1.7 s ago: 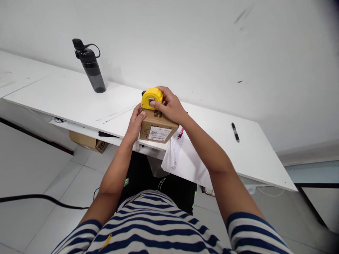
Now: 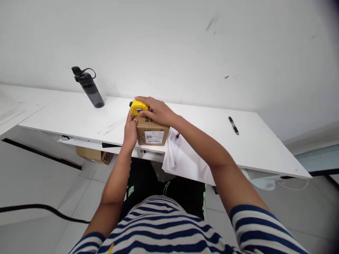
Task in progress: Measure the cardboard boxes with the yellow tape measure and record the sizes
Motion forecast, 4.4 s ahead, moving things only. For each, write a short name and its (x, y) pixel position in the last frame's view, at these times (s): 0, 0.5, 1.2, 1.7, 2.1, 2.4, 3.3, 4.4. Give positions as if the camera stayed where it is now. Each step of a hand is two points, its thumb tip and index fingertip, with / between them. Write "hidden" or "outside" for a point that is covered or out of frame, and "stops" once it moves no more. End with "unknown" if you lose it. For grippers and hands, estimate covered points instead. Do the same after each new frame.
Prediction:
small cardboard box with yellow tape: (153, 128) (146, 121) (141, 120) stops
yellow tape measure: (139, 108) (201, 111) (208, 119) stops
red and black pen: (177, 135) (177, 135) (177, 135) (180, 128) (177, 128) (186, 122) (196, 126) (196, 126)
left hand: (136, 118)/(134, 106) (142, 127)/(133, 114) (179, 143)/(181, 138) (178, 145)/(180, 141) (177, 141)/(179, 138) stops
right hand: (140, 112)/(133, 99) (202, 111)/(213, 100) (217, 115)/(217, 114) (182, 127)/(175, 126) (182, 125)/(174, 123) (187, 120)/(188, 115) (183, 126)/(189, 131) (184, 126)/(190, 131)

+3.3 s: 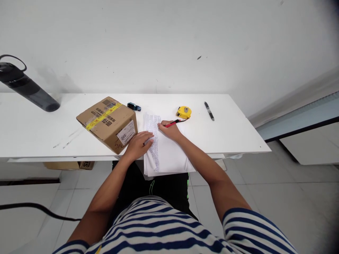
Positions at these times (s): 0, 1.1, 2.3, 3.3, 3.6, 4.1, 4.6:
small cardboard box with yellow tape: (108, 125) (108, 125) (108, 125) (108, 125) (110, 128) (123, 133) (121, 131)
yellow tape measure: (184, 112) (184, 112) (184, 112) (180, 112) (171, 107) (66, 116) (101, 120)
red and black pen: (171, 124) (170, 125) (171, 125) (148, 138) stops
left hand: (152, 140)/(155, 136) (152, 140)/(154, 136) (152, 140)/(154, 136) (121, 147)/(107, 144) (82, 131)/(68, 121) (89, 131)/(93, 119) (92, 131)/(92, 117)
right hand: (158, 124)/(165, 129) (159, 124)/(166, 129) (161, 124)/(169, 128) (178, 112)/(185, 111) (167, 108)/(179, 97) (76, 120)/(68, 99) (108, 122)/(102, 105)

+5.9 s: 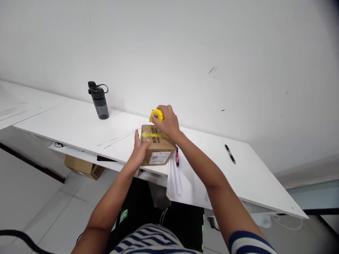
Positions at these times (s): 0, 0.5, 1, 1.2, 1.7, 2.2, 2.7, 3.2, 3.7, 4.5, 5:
small cardboard box with yellow tape: (157, 145) (157, 152) (153, 151) (154, 150) (157, 148) (157, 148) (159, 149) (150, 152) (152, 155) (155, 155) (157, 148)
yellow tape measure: (157, 116) (153, 123) (163, 137) (168, 143) (176, 154) (175, 156) (159, 124) (157, 129) (137, 139) (148, 138) (191, 144)
left hand: (148, 140)/(137, 129) (145, 132)/(145, 129) (146, 133)/(154, 128) (145, 131)/(154, 128) (146, 131)/(154, 128) (146, 131)/(154, 128) (143, 131)/(147, 124) (128, 146)/(124, 139) (140, 146)/(131, 133) (137, 146)/(137, 136) (135, 143)/(136, 134)
right hand: (153, 117)/(155, 109) (150, 123)/(149, 117) (160, 139)/(159, 131) (164, 145)/(162, 136) (170, 155)/(168, 144) (171, 156)/(169, 146) (155, 126)/(152, 118) (154, 132)/(149, 117) (138, 141)/(130, 133) (148, 142)/(140, 136) (185, 146)/(176, 139)

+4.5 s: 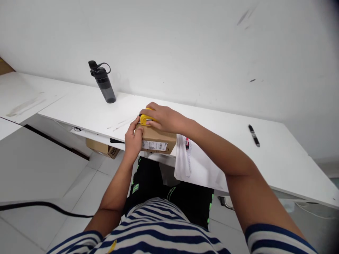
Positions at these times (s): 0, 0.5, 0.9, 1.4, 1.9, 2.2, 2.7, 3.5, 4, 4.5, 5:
small cardboard box with yellow tape: (158, 137) (158, 130) (158, 131) (157, 134) (156, 125) (154, 118) stops
yellow tape measure: (147, 118) (195, 123) (175, 118) (139, 116) (207, 113) (244, 120) (226, 124) (231, 126) stops
red and black pen: (187, 143) (187, 143) (187, 143) (187, 143) (187, 143) (187, 143) (187, 143) (212, 133) stops
left hand: (139, 128)/(139, 117) (138, 125)/(138, 116) (138, 125)/(140, 116) (140, 126)/(129, 116) (138, 120)/(139, 112) (139, 119)/(136, 112) (189, 157)/(193, 150) (183, 148)/(182, 149) stops
right hand: (149, 123)/(142, 117) (192, 126)/(182, 119) (171, 122)/(163, 112) (142, 120)/(135, 106) (204, 112)/(214, 102) (238, 118)/(248, 113) (226, 122)/(227, 115) (200, 127)/(196, 135) (198, 129)/(199, 137) stops

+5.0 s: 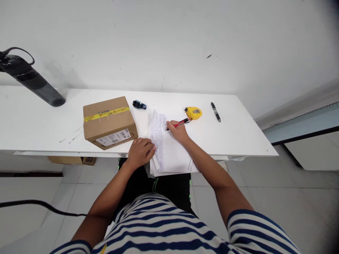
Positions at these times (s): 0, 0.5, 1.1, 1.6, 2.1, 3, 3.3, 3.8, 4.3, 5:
small cardboard box with yellow tape: (109, 123) (109, 123) (109, 123) (109, 123) (106, 127) (115, 134) (114, 131) (114, 128) (113, 131) (119, 129)
yellow tape measure: (194, 113) (194, 113) (194, 113) (189, 112) (186, 116) (75, 123) (108, 124) (138, 122) (98, 119) (96, 140)
red and black pen: (177, 124) (178, 124) (179, 124) (158, 137) stops
left hand: (154, 148)/(154, 147) (154, 148)/(154, 147) (154, 148)/(154, 147) (146, 151)/(147, 147) (85, 125)/(70, 118) (94, 129)/(86, 119) (94, 128)/(89, 119) (94, 126)/(89, 118) (96, 129)/(87, 121) (94, 120)/(91, 111)
right hand: (167, 122)/(170, 130) (168, 122)/(170, 130) (168, 121)/(171, 130) (186, 113)/(193, 103) (183, 114)/(190, 112) (84, 122)/(77, 114) (116, 124)/(110, 116) (143, 124)/(136, 112) (104, 122)/(89, 99) (124, 139)/(121, 101)

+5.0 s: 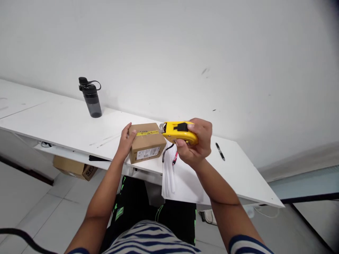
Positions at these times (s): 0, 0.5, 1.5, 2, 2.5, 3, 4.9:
yellow tape measure: (180, 133) (172, 146) (141, 125) (142, 126) (162, 145) (172, 151) (152, 130)
left hand: (135, 130)/(132, 124) (135, 133)/(133, 125) (139, 139)/(126, 129) (139, 139)/(128, 130) (141, 137)/(143, 126) (145, 135)/(148, 127) (130, 161)/(126, 148)
right hand: (176, 141)/(184, 121) (169, 151)/(167, 137) (140, 128)/(142, 110) (142, 129)/(141, 114) (162, 150)/(162, 135) (170, 156)/(170, 140) (149, 129)/(157, 111)

